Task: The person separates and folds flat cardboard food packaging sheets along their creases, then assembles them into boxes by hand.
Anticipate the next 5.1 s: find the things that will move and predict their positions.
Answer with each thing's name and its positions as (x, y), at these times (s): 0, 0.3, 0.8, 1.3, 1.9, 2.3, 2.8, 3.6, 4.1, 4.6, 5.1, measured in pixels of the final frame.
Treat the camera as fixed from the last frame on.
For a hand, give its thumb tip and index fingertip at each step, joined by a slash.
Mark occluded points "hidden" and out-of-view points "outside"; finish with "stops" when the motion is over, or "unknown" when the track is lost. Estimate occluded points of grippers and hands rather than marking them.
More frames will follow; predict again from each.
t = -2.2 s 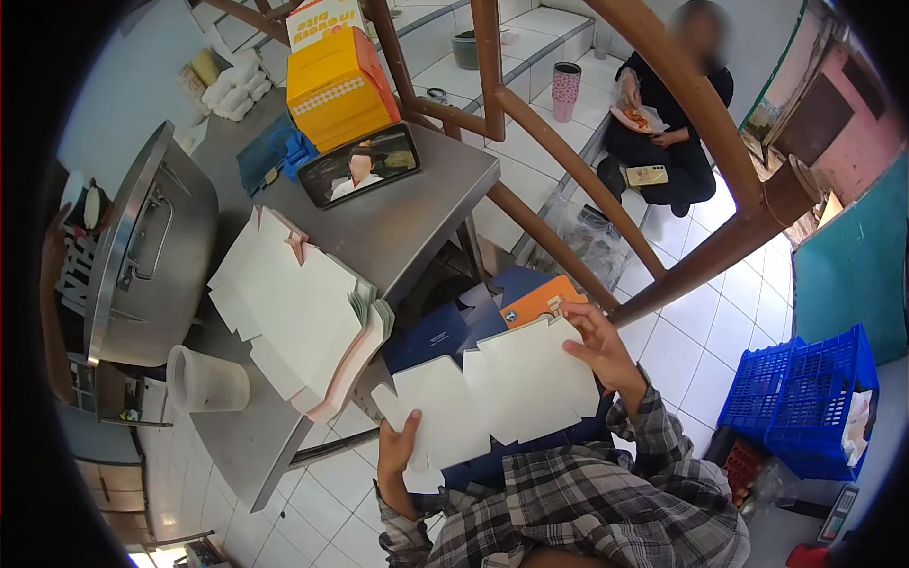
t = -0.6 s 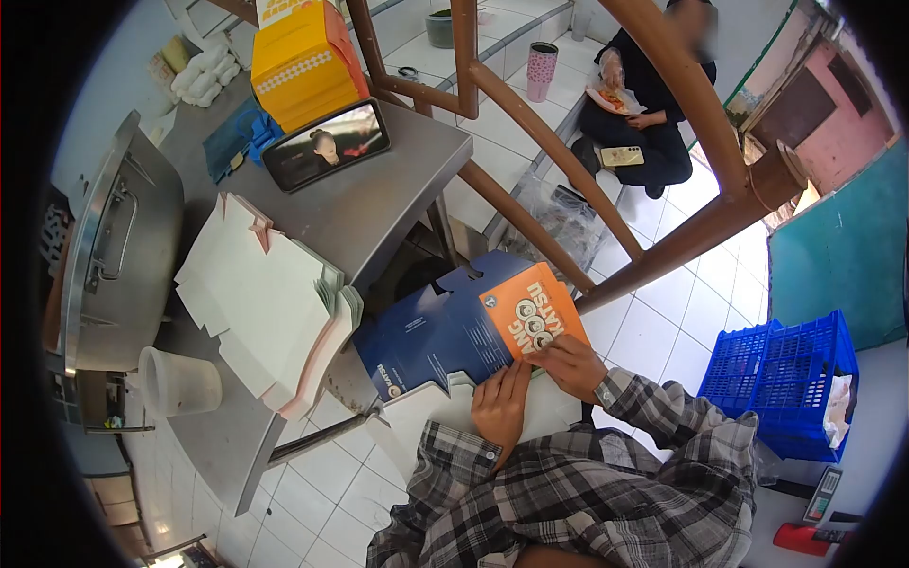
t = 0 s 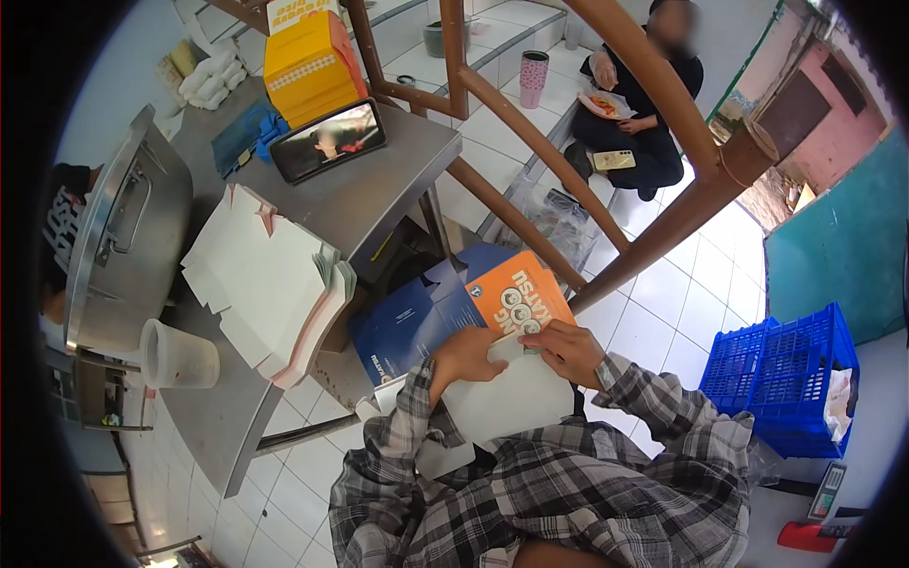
bundle of white cardboard box blanks with green and orange print: (490, 412) (481, 410) (437, 357) (441, 349) (436, 352) (440, 353) (484, 378) (505, 397) (488, 365) (487, 392) (484, 389)
left hand: (502, 365)/(508, 341) (498, 366)/(501, 345) (483, 327)/(482, 301) (489, 321)/(478, 290) (484, 322)/(474, 289) (478, 324)/(473, 293) (486, 310)/(479, 304) (488, 309)/(484, 312) (465, 316)/(455, 305) (418, 338)/(428, 330) (418, 347)/(421, 315)
right hand: (545, 352)/(526, 343) (543, 346)/(525, 339) (527, 320)/(513, 304) (441, 238)/(417, 219) (343, 193)/(303, 169) (413, 204)/(380, 170) (578, 330)/(570, 291) (580, 343)/(592, 289) (554, 295)/(565, 252) (590, 359)/(571, 275) (583, 403)/(515, 290)

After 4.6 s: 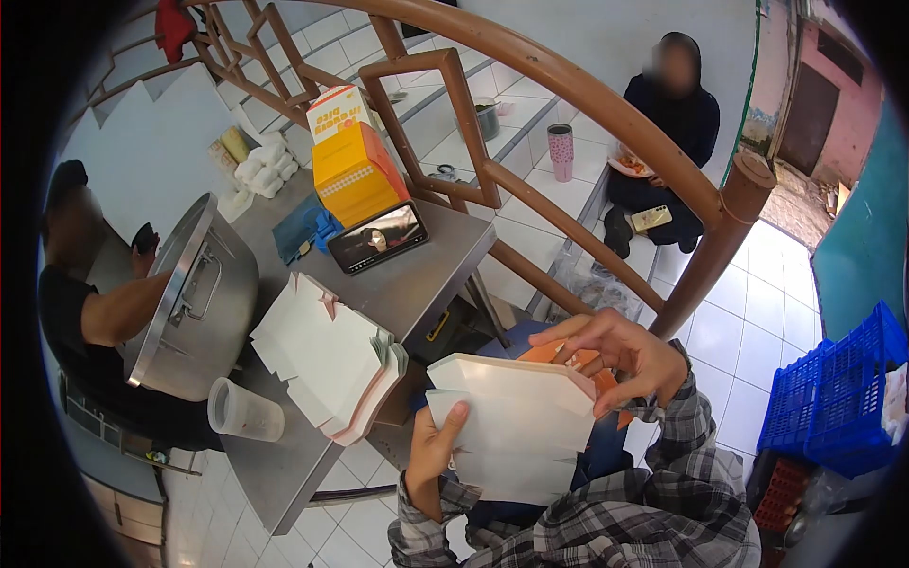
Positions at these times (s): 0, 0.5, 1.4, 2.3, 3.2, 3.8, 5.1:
bundle of white cardboard box blanks with green and orange print: (514, 447) (513, 445) (505, 453) (497, 472) (495, 435) (549, 426) (579, 395)
left hand: (460, 405)/(471, 399) (460, 413)/(465, 387) (459, 417)/(455, 397) (465, 472)/(438, 439) (461, 398)/(457, 389) (486, 420)/(488, 394) (515, 380)/(522, 374)
right hand: (598, 415)/(572, 344) (591, 452)/(526, 361) (578, 462)/(544, 453) (535, 404)/(514, 360) (543, 389)/(541, 336) (517, 377)/(480, 346) (523, 400)/(509, 365)

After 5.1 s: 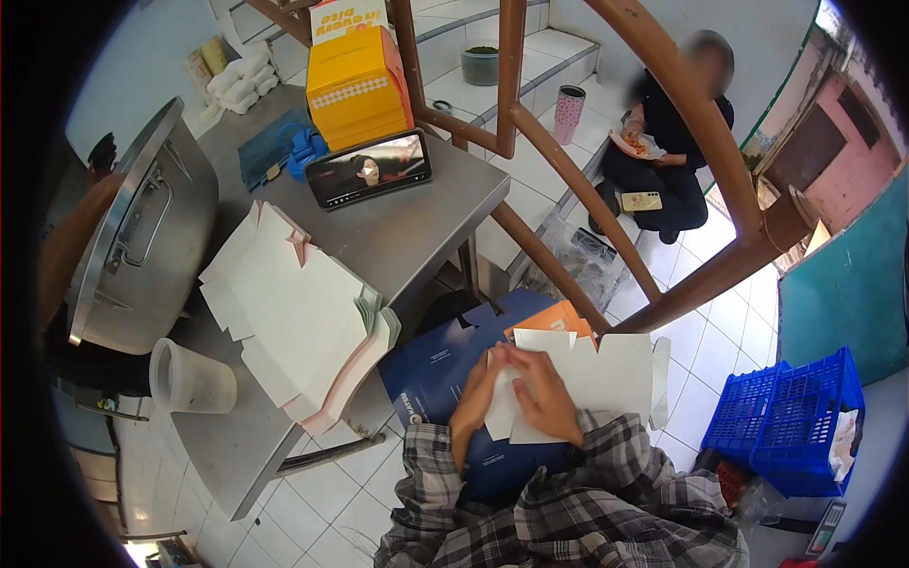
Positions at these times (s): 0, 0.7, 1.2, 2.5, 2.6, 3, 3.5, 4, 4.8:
bundle of white cardboard box blanks with green and orange print: (579, 383) (572, 396) (585, 391) (551, 379) (541, 380) (532, 373) (517, 366) (534, 373) (516, 383)
left hand: (510, 357)/(512, 348) (508, 361)/(508, 352) (494, 359)/(503, 358) (520, 385)/(517, 369) (499, 381)/(507, 368) (484, 371)/(486, 357) (469, 366)/(472, 354) (505, 381)/(497, 361) (477, 394)/(464, 380)
right hand: (521, 383)/(512, 343) (554, 368)/(528, 335) (525, 390)/(530, 348) (568, 336)/(573, 289) (552, 351)/(561, 295) (584, 358)/(596, 314) (549, 371)/(551, 340) (568, 353)/(577, 306) (535, 423)/(523, 392)

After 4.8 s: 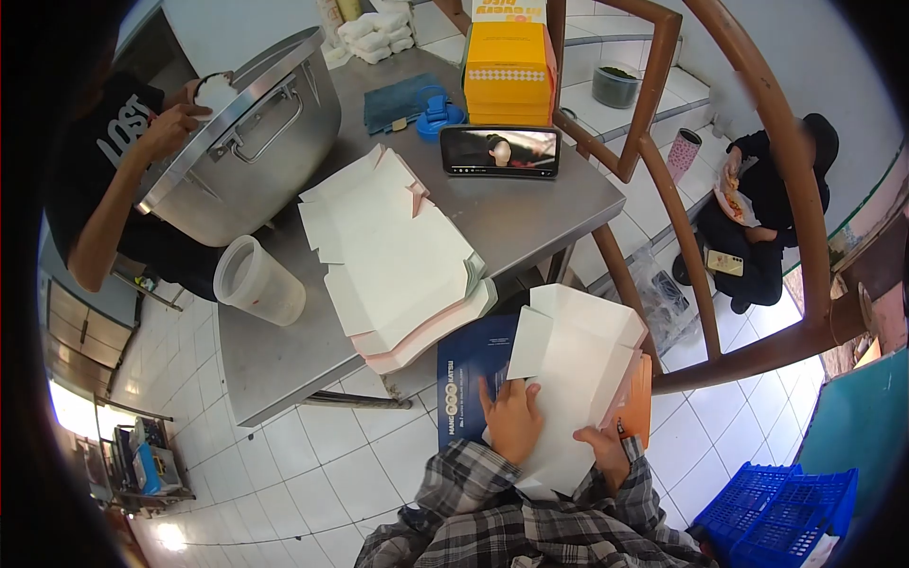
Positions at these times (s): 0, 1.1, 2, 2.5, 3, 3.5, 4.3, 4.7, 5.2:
bundle of white cardboard box blanks with green and orange print: (571, 390) (581, 397) (586, 403) (596, 404) (582, 375) (588, 368) (601, 361) (609, 357) (612, 355)
left hand: (533, 388)/(524, 372) (554, 403)/(544, 392) (568, 429)/(568, 407) (577, 432)/(566, 433) (559, 384)/(565, 376) (561, 371)/(567, 366) (574, 396)/(577, 382) (560, 400)/(564, 395) (556, 373)/(561, 359)
right hand: (574, 433)/(573, 401) (603, 423)/(598, 400) (613, 412)/(631, 364) (617, 415)/(634, 377) (623, 436)/(632, 391) (621, 426)/(618, 392) (626, 405)/(626, 377) (623, 442)/(623, 394) (572, 468)/(573, 436)

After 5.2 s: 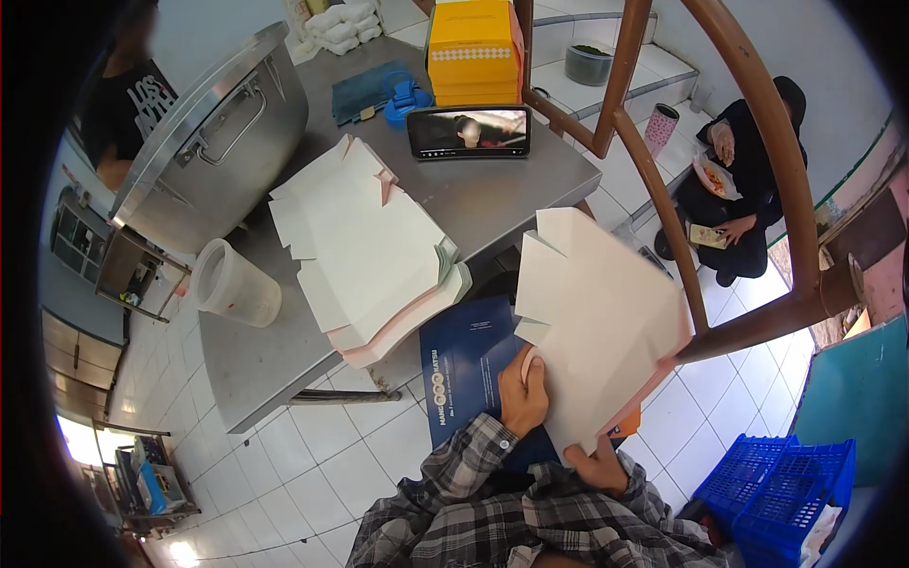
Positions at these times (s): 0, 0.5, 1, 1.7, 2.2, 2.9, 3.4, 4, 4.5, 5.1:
bundle of white cardboard box blanks with green and orange print: (596, 334) (605, 313) (595, 312) (582, 289) (560, 284) (546, 307) (558, 300) (574, 297) (577, 267) (564, 257)
left hand: (539, 356)/(544, 341) (564, 377)/(555, 356) (552, 353)/(549, 344) (554, 347)/(552, 335) (547, 352)/(537, 336) (549, 375)/(535, 355) (550, 365)/(543, 347) (568, 360)/(565, 345) (578, 341)/(575, 325) (582, 333)/(571, 308)
right hand: (563, 452)/(562, 419) (623, 387)/(622, 353) (615, 397)/(624, 347) (624, 405)/(626, 360) (636, 380)/(645, 365) (608, 390)/(616, 368) (606, 410)/(628, 382) (586, 428)/(598, 410) (633, 394)/(667, 389) (629, 388)/(696, 378)

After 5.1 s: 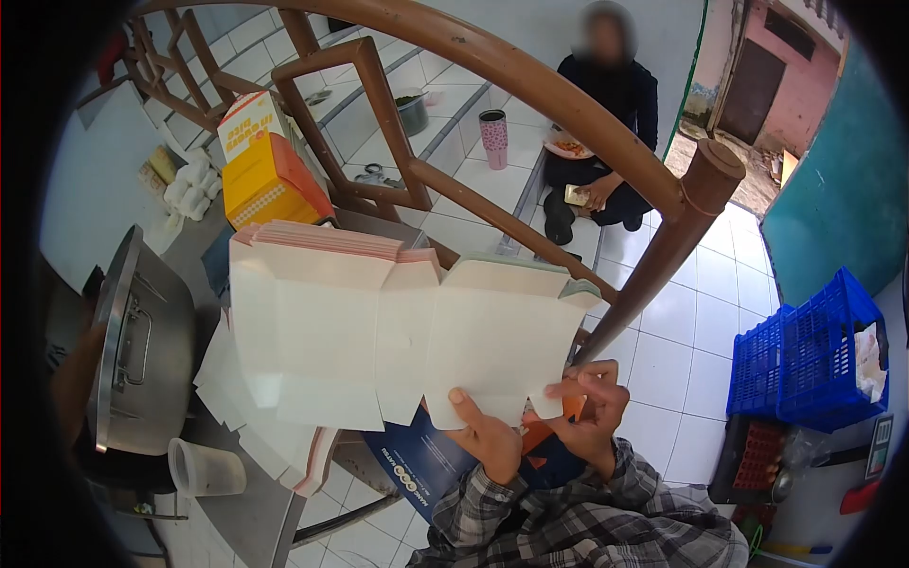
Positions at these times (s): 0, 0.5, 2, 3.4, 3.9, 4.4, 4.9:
bundle of white cardboard box blanks with green and orange print: (402, 338) (408, 356) (445, 340) (518, 328) (520, 335) (519, 335) (503, 333)
left hand: (451, 392)/(444, 369) (459, 401)/(457, 372) (489, 382)/(475, 357) (526, 374)/(530, 341) (539, 379)/(525, 348) (536, 393)/(529, 378) (525, 388)/(513, 359)
right hand: (534, 409)/(585, 373) (542, 406)/(582, 347) (620, 387)/(609, 318) (608, 380)/(666, 353) (654, 382)/(667, 311) (658, 357)/(684, 319) (649, 358)/(660, 346)

